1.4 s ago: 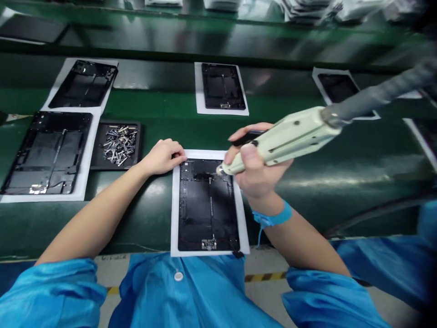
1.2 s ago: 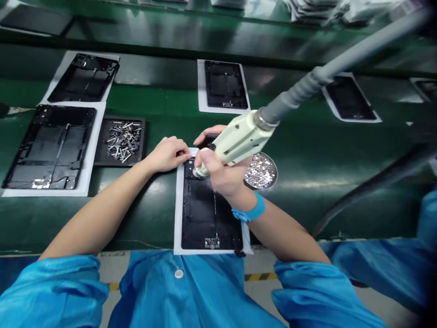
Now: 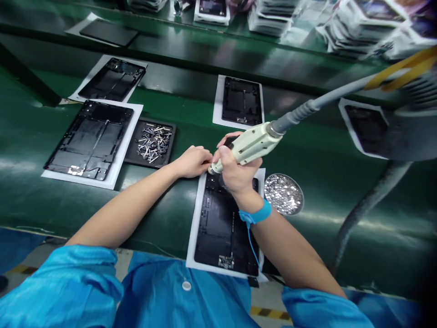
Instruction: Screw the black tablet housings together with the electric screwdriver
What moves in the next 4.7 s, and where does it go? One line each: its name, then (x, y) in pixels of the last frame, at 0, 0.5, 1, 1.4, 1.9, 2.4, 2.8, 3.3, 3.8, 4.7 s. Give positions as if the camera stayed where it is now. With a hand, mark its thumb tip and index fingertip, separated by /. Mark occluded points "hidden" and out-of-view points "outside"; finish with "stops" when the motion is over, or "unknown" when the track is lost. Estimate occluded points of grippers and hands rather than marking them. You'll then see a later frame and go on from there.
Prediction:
cream electric screwdriver: (249, 146) (369, 157) (394, 177) (385, 174) (385, 174) (417, 200) (306, 221) (294, 220) (424, 194) outside
black tablet housing: (227, 223) (227, 223) (230, 191) (232, 183) (234, 184) (230, 183) (228, 184) (226, 184) (251, 189) (352, 97)
white foam sheet: (227, 223) (227, 223) (230, 192) (233, 183) (234, 184) (230, 183) (228, 184) (227, 184) (251, 189) (356, 102)
left hand: (212, 165)/(207, 169) (215, 165)/(214, 161) (226, 147)/(221, 150) (225, 139)/(220, 142) (225, 139)/(221, 142) (226, 140)/(223, 142) (228, 140)/(225, 143) (229, 141)/(226, 143) (216, 139)/(211, 136) (210, 99)/(207, 103)
right hand: (220, 148)/(226, 139) (292, 150)/(299, 140) (319, 165)/(331, 158) (314, 163)/(327, 157) (318, 162)/(328, 157) (326, 184)/(332, 173) (256, 215)/(263, 195) (245, 213)/(255, 196) (346, 175)/(351, 169) (327, 173)/(332, 168)

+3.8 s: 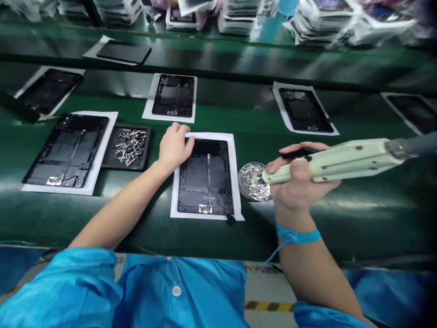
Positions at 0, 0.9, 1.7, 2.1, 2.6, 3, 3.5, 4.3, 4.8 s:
cream electric screwdriver: (338, 162) (323, 163) (318, 166) (310, 158) (307, 155) (305, 155) (305, 159) (307, 134) (307, 134)
black tablet housing: (205, 178) (262, 85) (277, 31) (277, 31) (277, 31) (277, 31) (277, 31) outside hidden
white foam sheet: (206, 178) (265, 88) (283, 28) (283, 28) (283, 28) (283, 28) (283, 28) (247, 11) hidden
black tablet housing with white sheet: (173, 96) (173, 96) (156, 87) (170, 100) (211, 212) (210, 212) (211, 209) stops
left hand: (191, 138)/(187, 136) (180, 101)/(179, 106) (148, 117)/(155, 119) (163, 129)/(167, 129) (209, 256)/(207, 250) (208, 258)/(205, 253) (180, 143)/(180, 144) (153, 89)/(153, 89) (124, 148)/(119, 147)
right hand: (292, 156)/(299, 149) (282, 156)/(287, 152) (277, 158)/(282, 155) (279, 153)/(277, 156) (278, 152)/(280, 146) (276, 153)/(279, 147) (276, 155)/(278, 148) (286, 183)/(348, 178) (191, 160)/(173, 163)

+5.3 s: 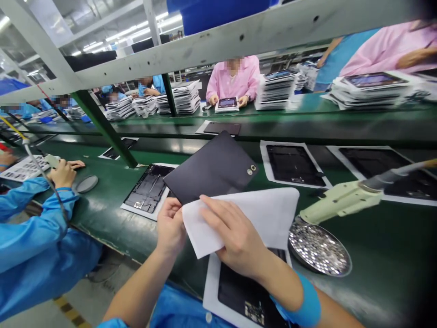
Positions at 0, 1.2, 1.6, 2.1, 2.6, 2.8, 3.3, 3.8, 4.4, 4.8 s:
black tablet housing: (212, 169) (308, 97) (263, 122) (247, 150) (232, 143) (227, 150) stops
white foam sheet: (246, 217) (308, 134) (279, 130) (247, 152) (230, 141) (225, 150) stops
left hand: (188, 207)/(181, 207) (219, 158)/(222, 161) (215, 162)/(215, 166) (215, 171)/(219, 173) (207, 168)/(210, 168) (220, 174)/(222, 172) (216, 210)/(221, 213) (172, 186)/(173, 189) (176, 181)/(176, 183) (224, 205)/(223, 210)
right hand: (214, 228)/(198, 215) (263, 141)/(253, 133) (243, 149)/(238, 140) (235, 156)/(234, 156) unknown

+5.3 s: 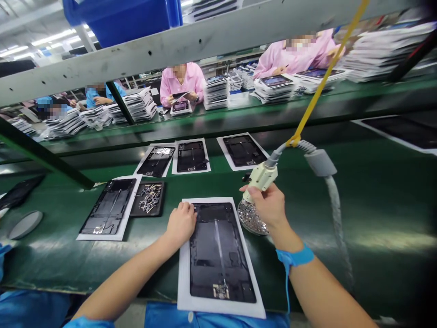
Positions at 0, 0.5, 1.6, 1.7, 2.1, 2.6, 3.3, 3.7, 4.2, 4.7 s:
cream electric screwdriver: (261, 179) (265, 187) (267, 187) (254, 186) (198, 184) (198, 186) (199, 185) (268, 184) (264, 183) (264, 183)
black tablet housing with white sheet: (218, 251) (218, 251) (218, 251) (218, 251) (218, 251) (218, 251) (218, 251) (218, 247) (215, 226) (215, 225)
left hand: (194, 213)/(192, 210) (193, 200)/(194, 204) (191, 198)/(195, 198) (191, 198)/(195, 197) (190, 197)/(195, 200) (191, 198)/(191, 205) (190, 197)/(192, 201) (204, 201)/(201, 193) (207, 188)/(204, 191) (207, 187)/(205, 191)
right hand: (246, 184)/(246, 184) (244, 190)/(248, 182) (243, 186)/(248, 181) (231, 186)/(235, 180) (184, 188)/(188, 180) (183, 191)/(187, 183) (187, 188)/(191, 179) (246, 184)/(252, 176) stops

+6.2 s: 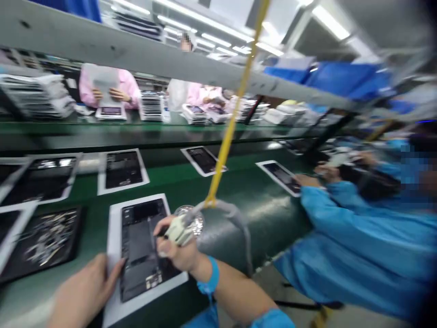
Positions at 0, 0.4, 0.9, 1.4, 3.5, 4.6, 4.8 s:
cream electric screwdriver: (180, 230) (183, 224) (183, 216) (182, 209) (175, 201) stops
black tablet housing with white sheet: (147, 248) (133, 244) (81, 185) (67, 174) (4, 189) stops
black tablet housing with white sheet: (42, 179) (42, 179) (42, 179) (42, 179) (137, 288) (150, 284) (149, 279)
left hand: (120, 265)/(110, 281) (101, 250)/(106, 244) (41, 192)/(48, 195) (42, 180)/(40, 186) outside/(170, 320) (31, 241)/(34, 241) (33, 239)/(36, 238)
right hand: (158, 250)/(160, 232) (174, 220)/(176, 215) (174, 219)/(176, 213) (175, 218)/(176, 213) (152, 264)/(154, 265) (168, 255)/(166, 251) (169, 255)/(166, 252)

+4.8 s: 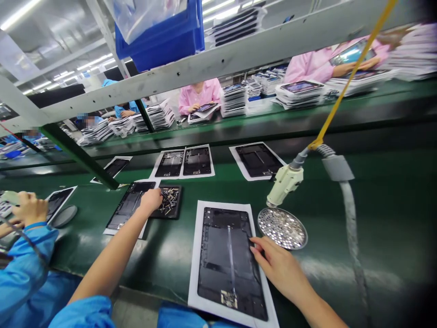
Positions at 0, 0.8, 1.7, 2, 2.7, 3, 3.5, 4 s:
cream electric screwdriver: (285, 184) (285, 184) (285, 184) (285, 184) (271, 187) (281, 186) (275, 186) (273, 186)
small metal bracket: hidden (164, 195) (158, 205) (184, 216) hidden hidden hidden hidden
left hand: (160, 196)/(160, 197) (165, 199)/(165, 191) (156, 204)/(158, 203) (180, 215)/(184, 212) (203, 211)/(205, 216) (205, 215)/(207, 213) (206, 212)/(210, 208) (205, 212)/(209, 207)
right hand: (253, 246)/(249, 243) (256, 243)/(252, 239) (172, 203)/(171, 204) (204, 211)/(203, 212) (269, 196)/(276, 181) (263, 186)/(267, 180) (264, 189)/(271, 187) (261, 191)/(269, 187)

